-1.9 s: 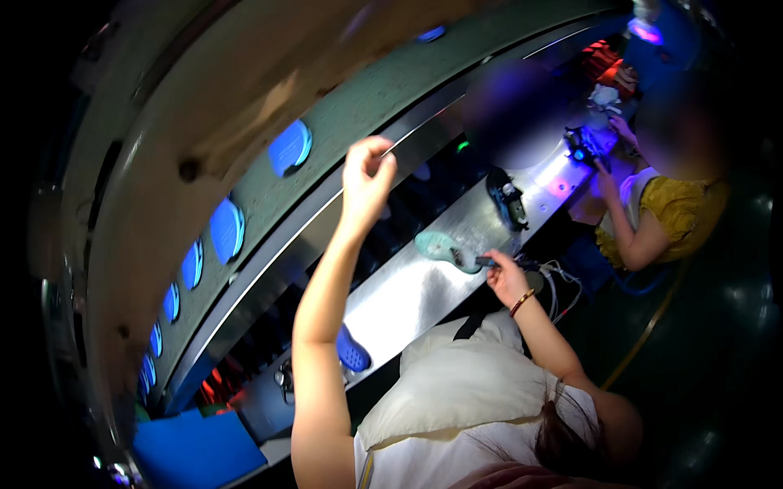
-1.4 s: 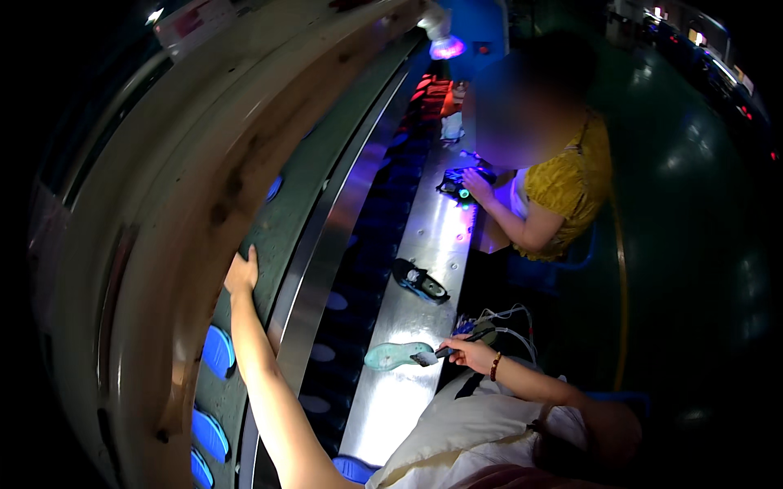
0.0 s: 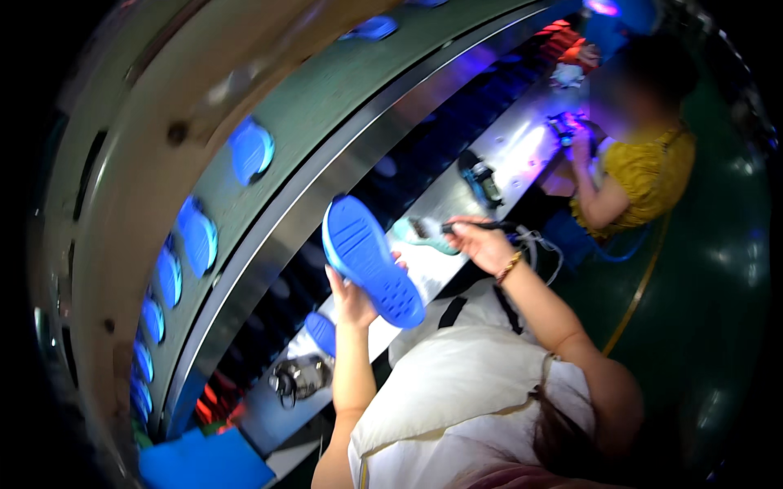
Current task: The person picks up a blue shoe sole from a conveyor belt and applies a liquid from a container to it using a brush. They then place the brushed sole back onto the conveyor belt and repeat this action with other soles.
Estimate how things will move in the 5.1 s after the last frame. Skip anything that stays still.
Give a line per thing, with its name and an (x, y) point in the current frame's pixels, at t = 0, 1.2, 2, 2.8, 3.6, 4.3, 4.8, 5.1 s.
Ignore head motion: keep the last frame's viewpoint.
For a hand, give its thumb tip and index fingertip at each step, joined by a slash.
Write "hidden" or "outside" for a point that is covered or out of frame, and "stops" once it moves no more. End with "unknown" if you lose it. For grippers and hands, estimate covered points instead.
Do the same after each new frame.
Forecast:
black-handled glue brush: (459, 227) (418, 235) (442, 252) (434, 244) (479, 241) (469, 235) (465, 259) (470, 254)
blue shoe sole: (371, 260) (398, 262) (346, 238) (380, 195) (425, 253) (393, 258) (397, 252) (386, 246)
left hand: (327, 268)/(381, 245) (344, 257)/(401, 233) (297, 257)/(349, 205) (342, 230)/(386, 202) (394, 242)/(413, 249) (337, 247)/(393, 223) (338, 242)/(393, 211) (324, 241)/(378, 202)
right hand: (458, 228)/(450, 221) (408, 248)/(402, 242) (437, 278)/(423, 266) (438, 242)/(426, 236) (476, 261)/(461, 257) (463, 245)/(455, 236) (452, 277)/(447, 271) (457, 271)/(448, 262)

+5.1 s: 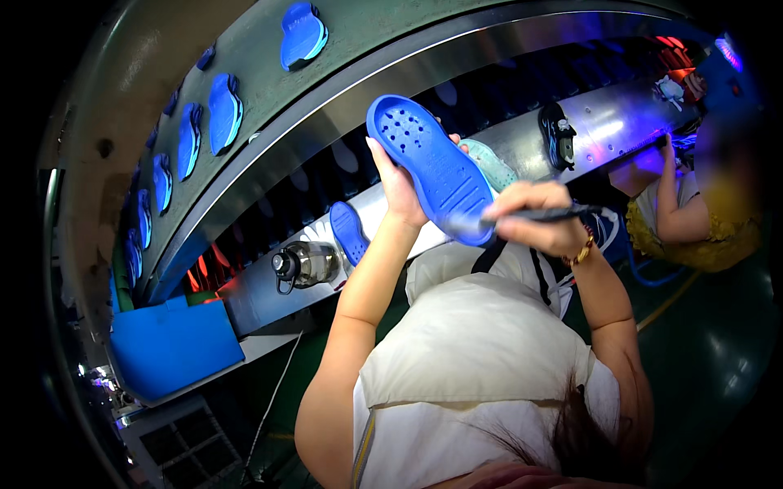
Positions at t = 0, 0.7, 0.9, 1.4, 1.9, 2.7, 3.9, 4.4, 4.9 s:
black-handled glue brush: (520, 216) (503, 205) (506, 193) (517, 193) (545, 183) (507, 152) (554, 175) (561, 180) (564, 179)
blue shoe sole: (432, 169) (452, 131) (457, 119) (462, 107) (509, 166) (484, 174) (448, 5) outside outside
left hand: (365, 140)/(440, 120) (416, 137)/(460, 124) (416, 129)/(460, 117) (417, 112)/(463, 106) (489, 145)/(504, 155) (473, 147)/(489, 150) (386, 17)/(427, 7) outside (478, 2)/outside
right hand: (499, 228)/(493, 214) (500, 200)/(494, 190) (503, 200)/(496, 186) (509, 206)/(500, 191) (537, 209)/(526, 199) (487, 151)/(493, 160) (568, 158)/(558, 166) (573, 168)/(565, 173) (570, 169)/(562, 171)

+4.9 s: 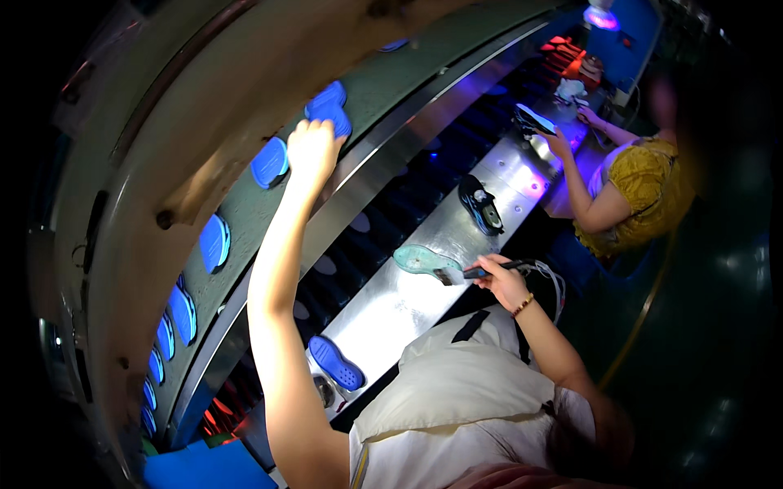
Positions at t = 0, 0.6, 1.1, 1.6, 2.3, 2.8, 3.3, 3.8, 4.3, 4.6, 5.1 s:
black-handled glue brush: (480, 271) (467, 249) (425, 251) (412, 303) (418, 270) (437, 287) (442, 298) (441, 296) (444, 289) (446, 276) (464, 287)
blue shoe sole: (328, 110) (362, 240) (397, 287) (372, 290) (385, 285) (349, 277) (345, 271) (385, 247) (408, 294) (404, 288) (383, 285)
left hand: (340, 139)/(326, 133) (353, 292)/(372, 260) (345, 288)/(401, 260) (334, 295)/(373, 267) (332, 287)/(390, 259) (299, 293)/(355, 246) (293, 284)/(350, 241) (352, 275)/(381, 260) (389, 284)/(410, 286) (368, 281)/(396, 285) (315, 279)/(364, 270)
right hand: (482, 259)/(476, 264) (462, 250)/(457, 245) (419, 254)/(412, 248) (403, 307)/(398, 301) (410, 282)/(405, 276) (433, 310)/(422, 300) (442, 304)/(430, 296) (431, 308)/(421, 301) (446, 310)/(432, 302) (450, 292)/(436, 283) (459, 299)/(448, 288)

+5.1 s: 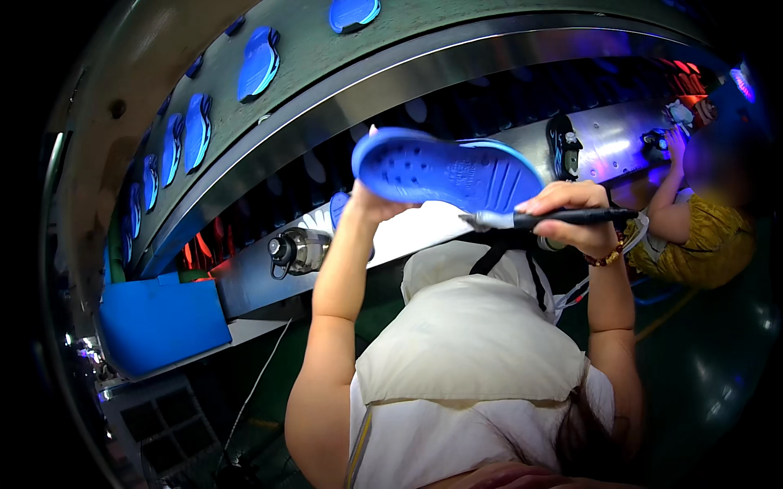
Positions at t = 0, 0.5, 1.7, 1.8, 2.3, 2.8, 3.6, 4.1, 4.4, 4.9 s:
black-handled glue brush: (544, 219) (503, 258) (514, 198) (507, 192) (521, 193) (550, 194) (546, 158) (547, 199) (571, 190) (577, 189)
blue shoe sole: (447, 171) (440, 176) (455, 121) (461, 115) (471, 102) (513, 174) (503, 154) (507, 148) outside outside
left hand: (374, 133)/(434, 146) (384, 146)/(456, 137) (416, 129)/(465, 119) (416, 125)/(466, 116) (427, 107)/(471, 102) (501, 146)/(514, 166) (475, 138)/(499, 149) (479, 126)/(496, 134) outside outside
right hand: (532, 229)/(527, 211) (489, 250)/(487, 240) (504, 202)/(498, 193) (502, 195)/(497, 185) (513, 200)/(507, 190) (541, 221)/(531, 208) (538, 154)/(534, 153) (553, 188)/(544, 191) (588, 180)/(576, 182) (581, 180)/(571, 181)

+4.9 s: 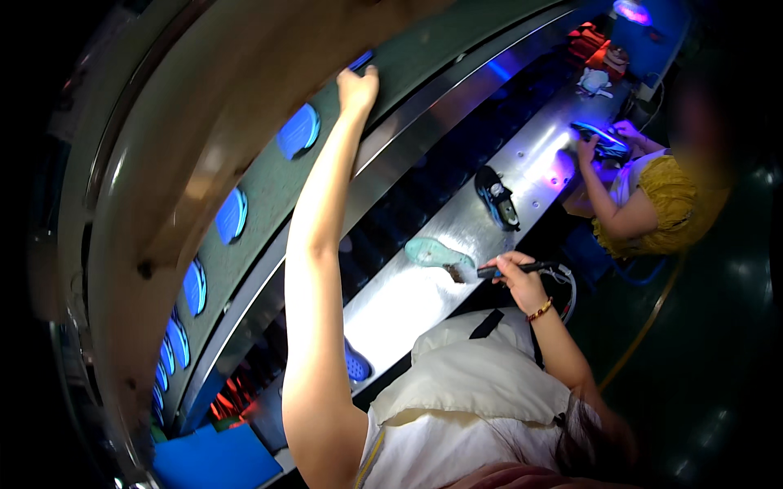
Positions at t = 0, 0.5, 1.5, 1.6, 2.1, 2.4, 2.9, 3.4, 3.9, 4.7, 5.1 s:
black-handled glue brush: (499, 270) (491, 265) (426, 258) (421, 250) (441, 326) (414, 295) (423, 292) (447, 319) (433, 291) (452, 318) (466, 309)
blue shoe sole: hidden (361, 89) (405, 298) (408, 299) (373, 306) (400, 302) (370, 295) (348, 290) (356, 273) (427, 298) (412, 303)
left hand: (368, 65)/(340, 62) (382, 108)/(364, 106) (350, 292)/(412, 268) (359, 292)/(413, 270) (329, 305)/(377, 279) (342, 301)/(396, 271) (318, 303)/(375, 267) (299, 301)/(346, 258) (310, 288)/(360, 246) (396, 298)/(420, 293) (369, 300)/(399, 299)
right hand: (499, 260)/(490, 265) (495, 253)/(488, 259) (427, 258)/(418, 250) (411, 255)/(406, 247) (427, 337)/(420, 330) (403, 306)/(396, 296) (416, 308)/(408, 298) (438, 337)/(426, 328) (435, 286)/(427, 283) (450, 335)/(436, 328) (463, 324)/(450, 315)

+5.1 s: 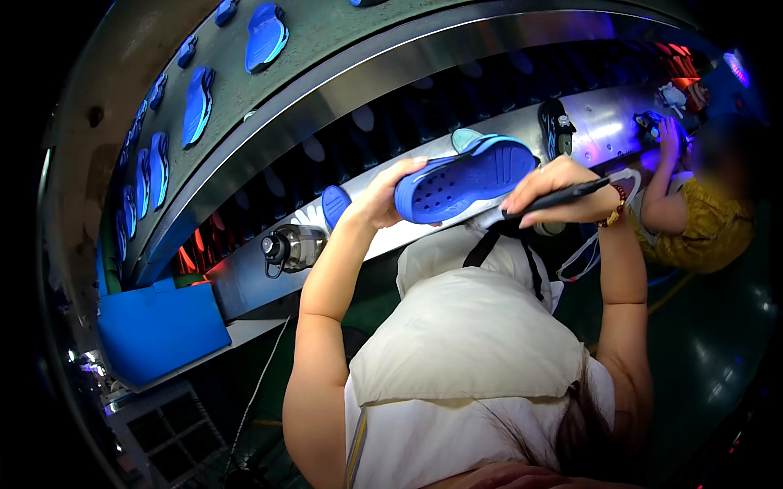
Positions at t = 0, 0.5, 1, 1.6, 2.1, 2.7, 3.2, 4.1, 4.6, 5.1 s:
black-handled glue brush: (538, 203) (512, 177) (513, 189) (513, 187) (504, 162) (506, 177) (535, 170) (531, 139) (560, 180) (562, 178)
blue shoe sole: (466, 178) (434, 168) (434, 167) (411, 127) (435, 95) (441, 81) (495, 157) (472, 153) (495, 105) outside
left hand: (423, 155)/(449, 171) (378, 132)/(447, 122) (372, 134)/(450, 124) (337, 108)/(421, 87) (399, 108)/(445, 93) (396, 92)/(445, 81) (477, 132)/(495, 149) (445, 142)/(473, 153) (454, 89)/(478, 93) outside
right hand: (527, 219)/(517, 203) (506, 183)/(504, 169) (491, 196)/(489, 184) (504, 197)/(498, 185) (493, 170)/(489, 155) (495, 193)/(487, 180) (523, 196)/(509, 185) (519, 135)/(519, 135) (575, 167)/(561, 175) (574, 169)/(564, 173)

